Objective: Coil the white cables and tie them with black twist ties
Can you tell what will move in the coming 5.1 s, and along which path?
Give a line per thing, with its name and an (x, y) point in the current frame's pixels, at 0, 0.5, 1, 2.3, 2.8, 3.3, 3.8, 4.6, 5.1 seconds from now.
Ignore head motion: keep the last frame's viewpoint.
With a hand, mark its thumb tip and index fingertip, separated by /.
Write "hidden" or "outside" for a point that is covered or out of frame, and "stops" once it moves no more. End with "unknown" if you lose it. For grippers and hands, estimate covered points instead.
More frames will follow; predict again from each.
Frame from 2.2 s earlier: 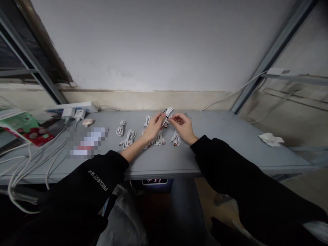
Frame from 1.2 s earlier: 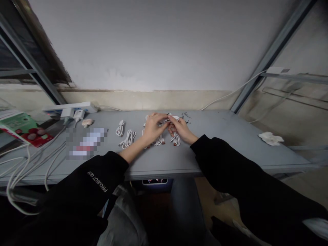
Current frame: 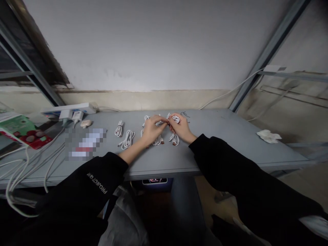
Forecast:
coiled white cable: (174, 120) (171, 118) (169, 120) (164, 118) (167, 119) (166, 116) (165, 117) (163, 118) (167, 116)
black twist tie: (169, 120) (167, 118) (165, 118) (164, 117) (164, 116) (165, 116) (163, 116) (162, 116) (166, 116)
left hand: (166, 122)/(169, 122) (164, 120)/(168, 117) (163, 118)/(167, 117) (160, 115)/(163, 114) (162, 115)/(164, 114) (162, 114)/(164, 113) (162, 115)/(164, 115) (162, 115)/(161, 115) (163, 119)/(167, 117)
right hand: (167, 116)/(169, 121) (169, 113)/(166, 118) (167, 114)/(165, 118) (166, 119)/(162, 117) (167, 117)/(166, 115) (165, 120)/(165, 115) (166, 120)/(165, 115) (160, 129)/(160, 121) (162, 126)/(163, 107)

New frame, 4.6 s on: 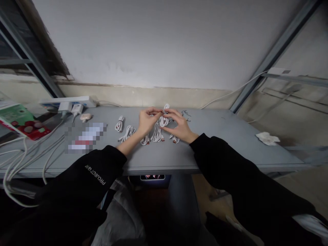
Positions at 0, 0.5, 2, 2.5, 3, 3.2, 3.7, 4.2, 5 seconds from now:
coiled white cable: (165, 115) (168, 113) hidden hidden hidden hidden hidden hidden (136, 119)
black twist tie: (164, 113) (168, 113) hidden hidden hidden hidden hidden hidden (136, 118)
coiled white cable: hidden hidden (148, 118) (148, 118) (149, 117) (148, 117) (148, 115) (151, 112) (178, 110)
right hand: (161, 126)/(162, 118) (163, 123)/(165, 103) (171, 116)/(171, 108) (171, 117)/(171, 111) (172, 116)/(172, 111) (172, 116)/(171, 111) (172, 116)/(171, 112) (172, 116)/(171, 112) (174, 115)/(168, 110)

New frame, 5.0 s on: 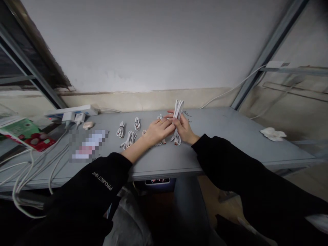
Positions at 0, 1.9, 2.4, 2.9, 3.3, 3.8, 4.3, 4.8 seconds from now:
coiled white cable: (177, 112) hidden (150, 114) (156, 115) (161, 116) (167, 121) stops
black twist tie: hidden hidden (186, 123) (182, 114) (175, 113) (173, 116) (168, 119) (168, 117)
right hand: (173, 118)/(167, 113) (188, 116)/(188, 118) (186, 128)/(186, 127) (180, 113)/(181, 114) (174, 111)/(174, 112) (173, 113)/(175, 115) (168, 121)/(167, 121) (168, 121)/(170, 120)

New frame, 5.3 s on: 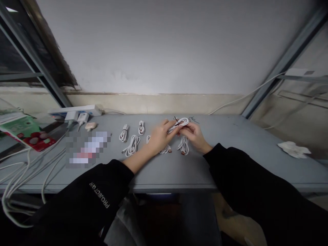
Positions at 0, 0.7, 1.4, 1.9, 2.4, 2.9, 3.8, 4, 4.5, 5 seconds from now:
left hand: (179, 126)/(179, 122) (177, 129)/(182, 124) (178, 127)/(177, 128) (176, 122)/(174, 125) (171, 122)/(175, 121) (173, 126)/(176, 125) (176, 128)/(176, 131) (177, 127)/(181, 130) (174, 121)/(176, 130) (174, 124)/(176, 128)
right hand: (177, 128)/(177, 128) (179, 120)/(179, 125) (176, 123)/(178, 127) (176, 124)/(175, 125) (176, 122)/(176, 126) (176, 123)/(176, 128) (177, 123)/(178, 125) (179, 121)/(179, 124) (178, 122)/(177, 124) (177, 123)/(174, 124)

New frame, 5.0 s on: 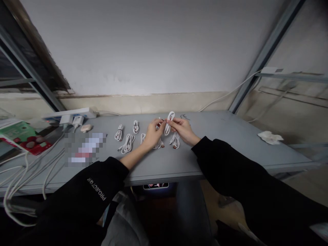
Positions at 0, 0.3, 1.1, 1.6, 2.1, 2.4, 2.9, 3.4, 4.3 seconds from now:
coiled white cable: (169, 123) (169, 124) (169, 126) (179, 125) (172, 123) (170, 121) (169, 119) (150, 118) (146, 123)
black twist tie: (168, 121) (167, 122) (168, 122) (175, 125) (170, 121) (170, 119) (169, 118) hidden hidden
left hand: (165, 121)/(167, 125) (164, 123)/(166, 126) (166, 123)/(167, 125) (167, 127)/(173, 127) (166, 123)/(166, 118) (172, 131)/(169, 122) (170, 129)/(170, 130) (153, 119)/(153, 120) (147, 129)/(148, 129)
right hand: (167, 120)/(165, 122) (167, 121)/(164, 122) (167, 121)/(165, 120) (169, 121)/(173, 126) (169, 118)/(166, 117) (169, 117)/(170, 113) (169, 117)/(169, 114) (170, 120)/(170, 114) (169, 126)/(165, 124)

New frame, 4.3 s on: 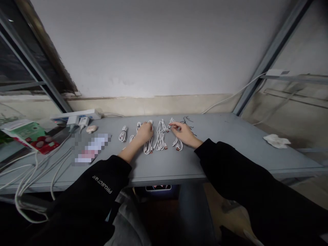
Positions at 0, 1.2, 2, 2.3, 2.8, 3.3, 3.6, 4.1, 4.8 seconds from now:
coiled white cable: (162, 126) (163, 126) (166, 114) (177, 117) (178, 116) (174, 124) (168, 132) (173, 135) (162, 124)
left hand: (150, 130)/(152, 130) (164, 132)/(168, 131) (162, 124)/(170, 124) (170, 131)/(176, 132) (171, 130)/(177, 127) (178, 137)/(177, 123) (181, 137)/(183, 121) (170, 130)/(176, 119) (167, 124)/(162, 133)
right hand: (172, 128)/(168, 125) (166, 131)/(163, 124) (167, 128)/(167, 119) (169, 127)/(167, 122) (171, 126)/(168, 121) (169, 129)/(170, 129) (166, 136)/(164, 136) (179, 120)/(180, 121) (185, 127)/(185, 126)

